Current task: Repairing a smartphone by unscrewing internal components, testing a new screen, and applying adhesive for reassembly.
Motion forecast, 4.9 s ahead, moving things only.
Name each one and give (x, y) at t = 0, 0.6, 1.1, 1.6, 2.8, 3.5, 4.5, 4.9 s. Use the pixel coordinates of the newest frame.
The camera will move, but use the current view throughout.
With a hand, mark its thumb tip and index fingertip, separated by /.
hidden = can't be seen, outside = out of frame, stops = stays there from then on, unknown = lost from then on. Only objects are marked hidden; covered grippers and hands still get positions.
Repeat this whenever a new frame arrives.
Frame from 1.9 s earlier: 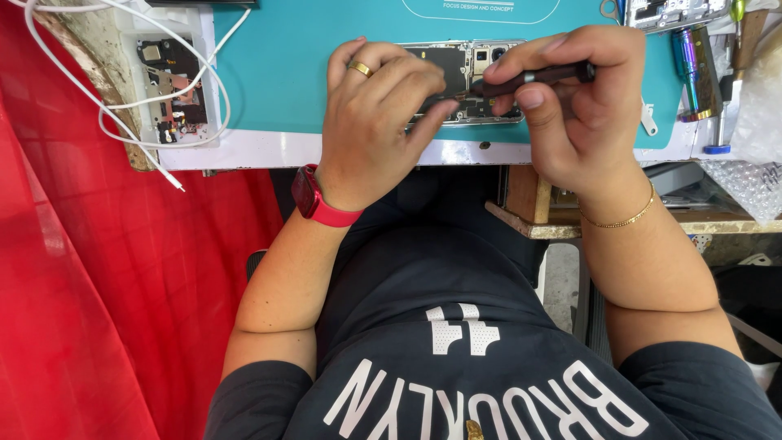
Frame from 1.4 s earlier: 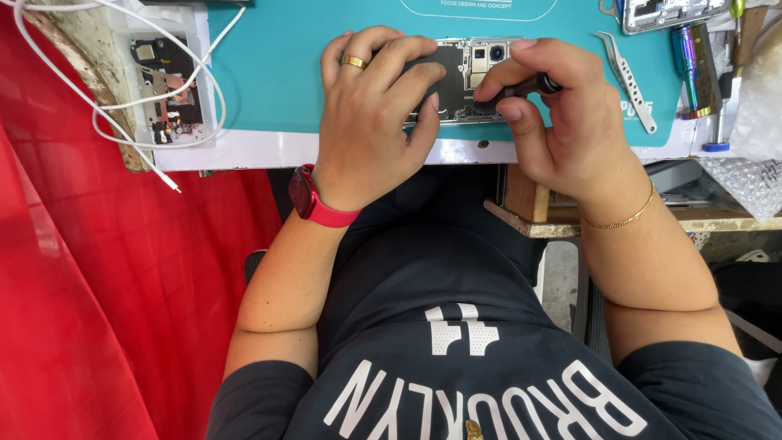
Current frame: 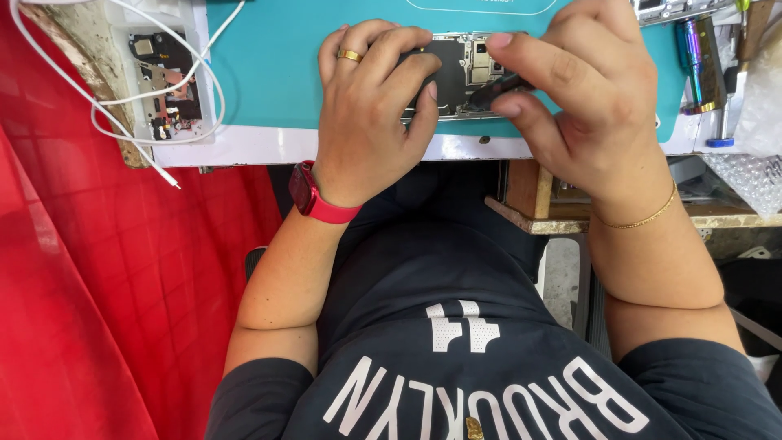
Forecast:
black precision screwdriver: (501, 88) (495, 96) (554, 5) hidden (518, 41) (572, 39) (564, 85) (561, 86)
left hand: (427, 84)/(432, 72) (429, 84)/(434, 71) (423, 75)/(427, 64) (416, 62)/(416, 53) (431, 65)/(428, 69) (431, 63)/(425, 37) (416, 59)/(424, 42) (417, 59)/(423, 44)
right hand: (505, 100)/(495, 43) (491, 111)/(481, 67) (568, 13)/(586, 11) unknown

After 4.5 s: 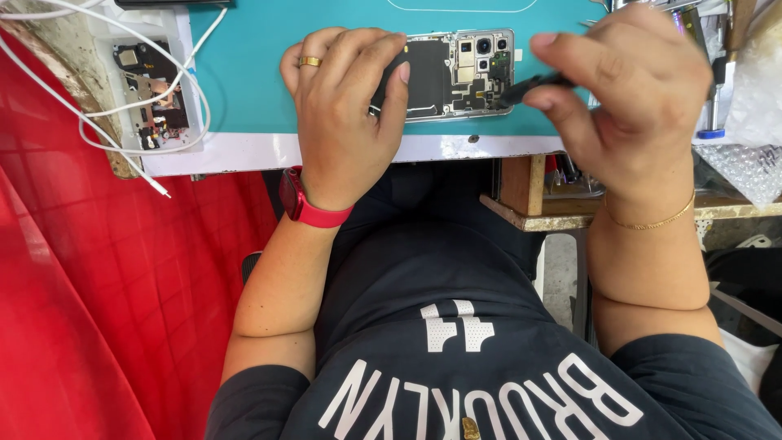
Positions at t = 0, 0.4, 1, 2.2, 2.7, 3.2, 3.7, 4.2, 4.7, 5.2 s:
black precision screwdriver: (544, 84) (551, 83) (553, 76) hidden (675, 52) (654, 49) stops
opened smartphone with stickered new screen: (424, 77) (424, 76) (424, 76) (421, 77) (424, 74) (422, 74) (427, 67) (374, 64) (410, 135) (417, 151)
left hand: (399, 61)/(406, 45) (399, 62)/(405, 46) (399, 61)/(405, 46) (455, 123)/(468, 102) (450, 135)/(444, 24) (440, 138)/(460, 20) (444, 141)/(434, 10) (332, 111)/(426, 18) (363, 187)/(477, 68) (355, 205)/(491, 89)
right hand: (544, 89)/(533, 48) (559, 82)/(539, 46) (548, 85)/(544, 36) outside/(694, 17) (621, 38)/(629, 19) (643, 28)/(646, 20) (653, 23)/(650, 14) (653, 25)/(647, 16) (646, 28)/(639, 19) (645, 29)/(638, 20)

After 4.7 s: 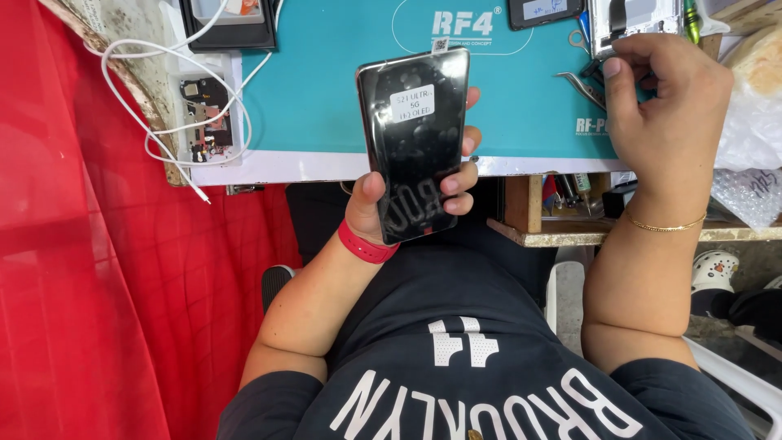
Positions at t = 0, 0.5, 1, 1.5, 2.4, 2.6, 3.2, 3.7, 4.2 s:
opened smartphone with stickered new screen: (415, 144) (421, 157) (420, 158) (416, 152) (470, 118) (486, 138) (487, 136) (525, 138) (653, 113)
left hand: (375, 181)/(472, 94) (368, 196)/(484, 111) (366, 198)/(481, 113) (368, 189)/(477, 106) (424, 141)/(510, 120) (437, 153)/(523, 137) (433, 158)/(527, 138) (480, 181)/(544, 110) (663, 237)/(674, 39)
right hand: (619, 66)/(613, 59) (619, 67)/(613, 60) (619, 65)/(614, 59) (620, 64)/(616, 57) (500, 247)/(480, 194) (539, 207)/(531, 131) (523, 237)/(515, 196) (554, 203)/(527, 172) (655, 171)/(629, 149)

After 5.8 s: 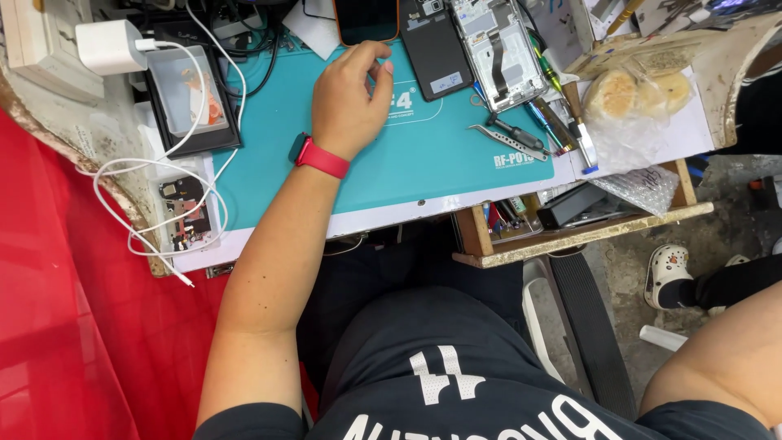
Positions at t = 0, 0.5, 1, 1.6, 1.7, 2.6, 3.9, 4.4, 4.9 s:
silver phone frame with black flex cable: (496, 49) (496, 49) (496, 49) (514, 43) (518, 45) (302, 124) (286, 97) stops
phone back cover, silver with black inside: (434, 43) (434, 43) (434, 43) (434, 43) (434, 43) (434, 43) (434, 30) (485, 26) (518, 33)
left hand: (386, 66)/(391, 57) (384, 64)/(389, 55) (372, 57)/(379, 46) (366, 46)/(369, 38) (375, 50)/(381, 45) (300, 69)/(287, 85) (373, 60)/(367, 44) (379, 61)/(375, 46) (377, 64)/(372, 50)

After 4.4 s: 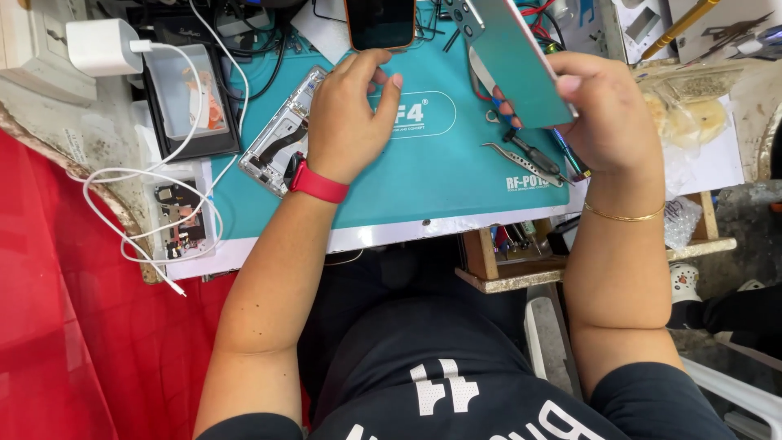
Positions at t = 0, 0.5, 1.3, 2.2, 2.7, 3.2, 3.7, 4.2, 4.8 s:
phone back cover, silver with black inside: (513, 55) (550, 68) (528, 67) (381, 85) (391, 93) (394, 96) (393, 96) (389, 89) (409, 92)
small metal clip: hidden hidden hidden (512, 56) (510, 50) (511, 52) (509, 36) (507, 20) (506, 30)
left hand: (395, 79)/(391, 61) (393, 82)/(388, 65) (396, 80)/(396, 65) (348, 115)/(429, 76) (335, 134)/(440, 106) (337, 135)/(442, 112) (339, 132)/(437, 104) (343, 78)/(433, 88) (398, 81)/(439, 93)
right hand: (551, 85)/(513, 84) (642, 94)/(545, 68) (597, 112)/(533, 68) (518, 69)/(519, 56) (536, 64)/(540, 50) (531, 68)/(532, 54) (539, 63)/(531, 57) (548, 20)/(544, 21) (593, 115)/(587, 110)

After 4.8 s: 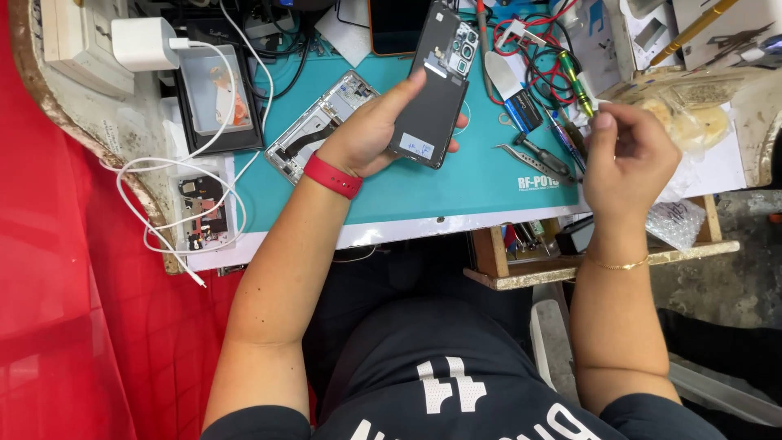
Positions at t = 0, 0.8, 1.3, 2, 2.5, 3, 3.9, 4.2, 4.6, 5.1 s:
phone back cover, silver with black inside: (435, 86) (487, 59) (482, 37) stops
black iPhone in a case: hidden outside (570, 205) (517, 69) (462, 103) (463, 110) (467, 120) stops
left hand: (422, 77)/(458, 91) (465, 77)/(457, 47) (434, 69)/(438, 60) (449, 75)/(463, 66) (424, 58)/(426, 84) (428, 65)/(426, 96) (434, 70)/(421, 107) (433, 71)/(422, 106) (434, 73)/(424, 104) (438, 74)/(433, 84)
right hand: (605, 113)/(598, 109) (672, 151)/(667, 149) (614, 210)/(522, 230) (538, 80)/(534, 70) (476, 111)/(482, 89) (479, 115)/(476, 83) (484, 118)/(477, 86) (486, 117)/(479, 85) (484, 118)/(479, 85) (487, 113)/(484, 80)

